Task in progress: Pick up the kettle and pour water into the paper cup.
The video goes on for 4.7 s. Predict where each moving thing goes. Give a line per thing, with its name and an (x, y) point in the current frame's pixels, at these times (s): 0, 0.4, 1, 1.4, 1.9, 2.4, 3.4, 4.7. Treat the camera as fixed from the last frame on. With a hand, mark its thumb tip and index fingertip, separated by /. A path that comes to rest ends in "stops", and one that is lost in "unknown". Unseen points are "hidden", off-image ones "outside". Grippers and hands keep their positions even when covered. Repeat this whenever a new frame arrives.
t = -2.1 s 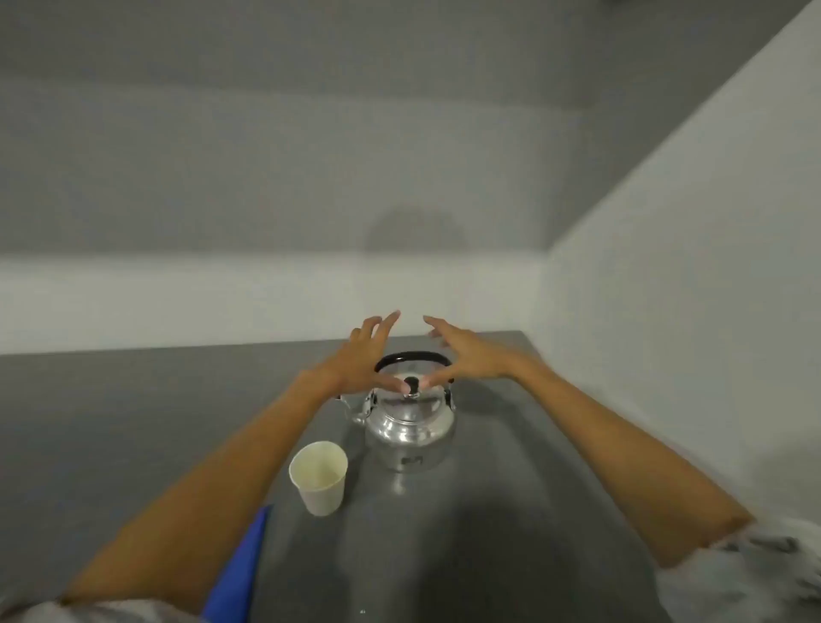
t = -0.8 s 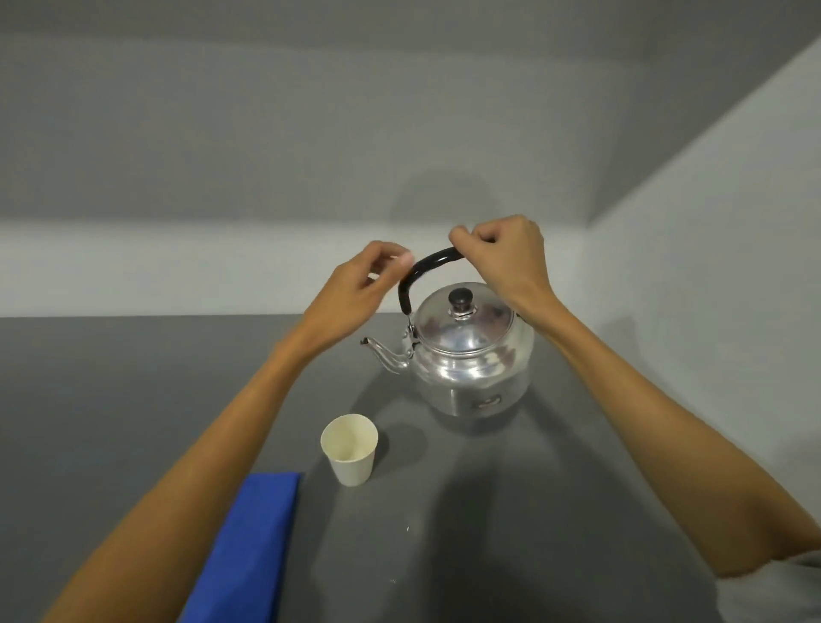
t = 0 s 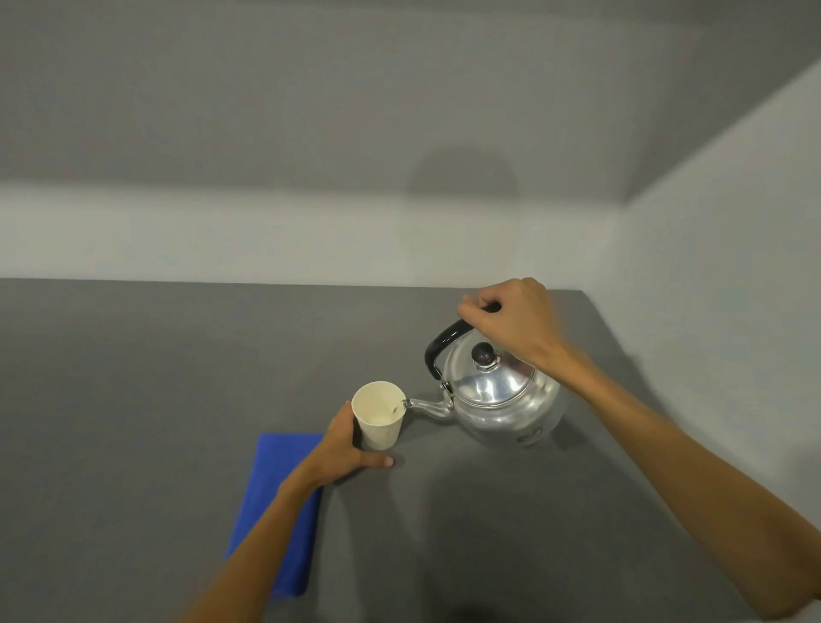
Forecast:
silver kettle with black handle: (500, 389) (497, 393) (490, 382) (491, 382) (496, 378) (498, 375) (504, 369) (506, 361)
left hand: (395, 464)/(373, 399) (398, 442)/(370, 399) stops
right hand: (467, 298)/(497, 328) (468, 301)/(499, 328) (465, 294)/(491, 322) (464, 295)/(493, 319) (465, 283)/(494, 311) (468, 279)/(496, 306) (469, 271)/(500, 297) (470, 260)/(499, 289)

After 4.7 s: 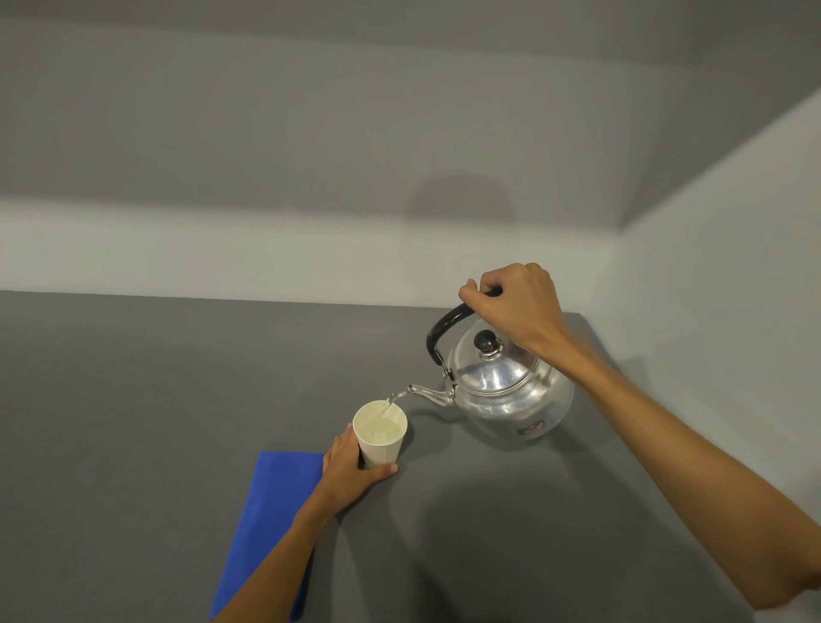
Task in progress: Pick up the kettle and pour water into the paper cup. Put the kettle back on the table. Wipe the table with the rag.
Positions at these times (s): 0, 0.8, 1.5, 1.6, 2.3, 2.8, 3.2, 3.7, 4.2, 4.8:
silver kettle with black handle: (507, 383) (499, 389) (473, 369) (466, 375) stops
folded blue rag: (268, 527) (268, 527) (268, 527) (268, 527) (268, 527) (268, 527) (268, 527) (274, 522) (328, 542) (334, 562)
left hand: (398, 463)/(369, 417) (359, 474)/(367, 424) (476, 279)/(477, 309) (471, 291)/(472, 315) (467, 301)/(453, 329) (466, 282)/(460, 291) (328, 409)/(327, 400) (303, 589)/(290, 545) (369, 605)/(369, 570) (296, 508)/(296, 476)
right hand: (472, 284)/(500, 312) (484, 283)/(516, 307) (486, 288)/(503, 312) (478, 297)/(494, 321) (477, 304)/(482, 327) (479, 265)/(477, 283) (338, 398)/(337, 400) (298, 462)/(302, 447) (343, 474)/(327, 462) (309, 523)/(321, 481)

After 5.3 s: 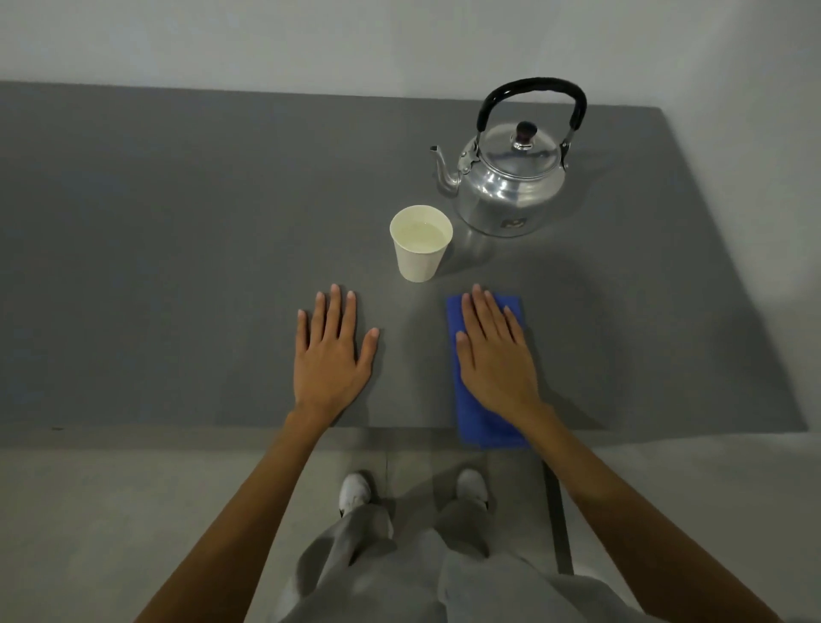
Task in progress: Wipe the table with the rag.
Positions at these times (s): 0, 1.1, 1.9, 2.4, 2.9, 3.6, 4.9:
folded blue rag: (489, 370) (511, 302) (563, 315) (539, 396) (506, 315) (484, 327) (446, 364)
left hand: (373, 331)/(347, 292) (374, 331)/(348, 292) (374, 332)/(347, 293) (374, 332)/(348, 293) (375, 333)/(348, 293) (374, 332)/(347, 292) (491, 351)/(468, 308)
right hand: (460, 333)/(470, 296) (487, 272)/(498, 241) (536, 287)/(549, 255) (513, 387)/(511, 345) (478, 286)/(490, 252) (452, 303)/(462, 263) (514, 343)/(515, 312)

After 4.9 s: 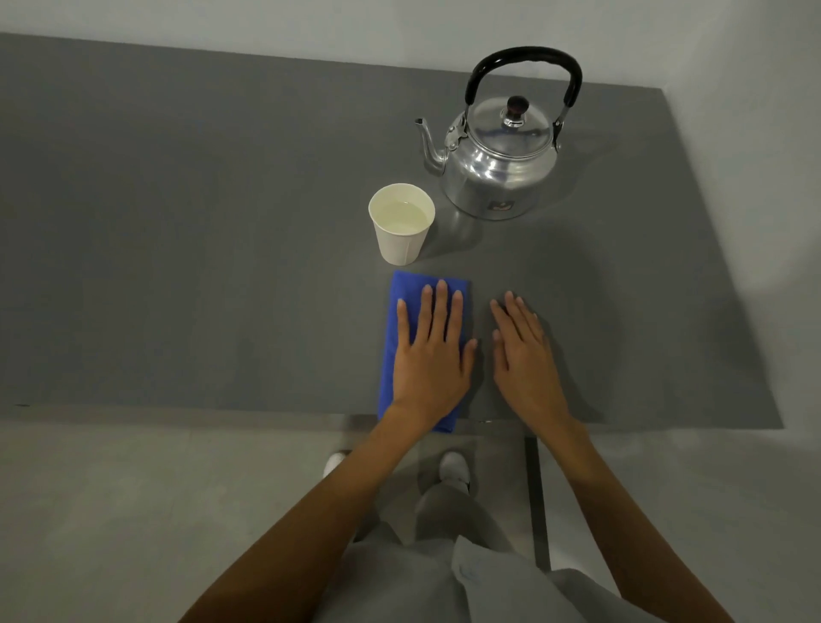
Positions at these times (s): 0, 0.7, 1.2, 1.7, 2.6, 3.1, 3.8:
folded blue rag: (425, 351) (324, 346) (386, 376) (318, 319) (316, 313) (302, 377) (287, 307)
left hand: (471, 338)/(450, 293) (364, 316)/(339, 276) (427, 382)/(424, 334) (353, 292)/(334, 253) (351, 286)/(335, 247) (340, 381)/(301, 332) (318, 345)/(303, 317)
right hand: (496, 331)/(499, 298) (498, 335)/(498, 302) (496, 335)/(498, 302) (497, 334)/(499, 303) (498, 335)/(497, 304) (299, 310)/(311, 281) (280, 242)/(288, 238)

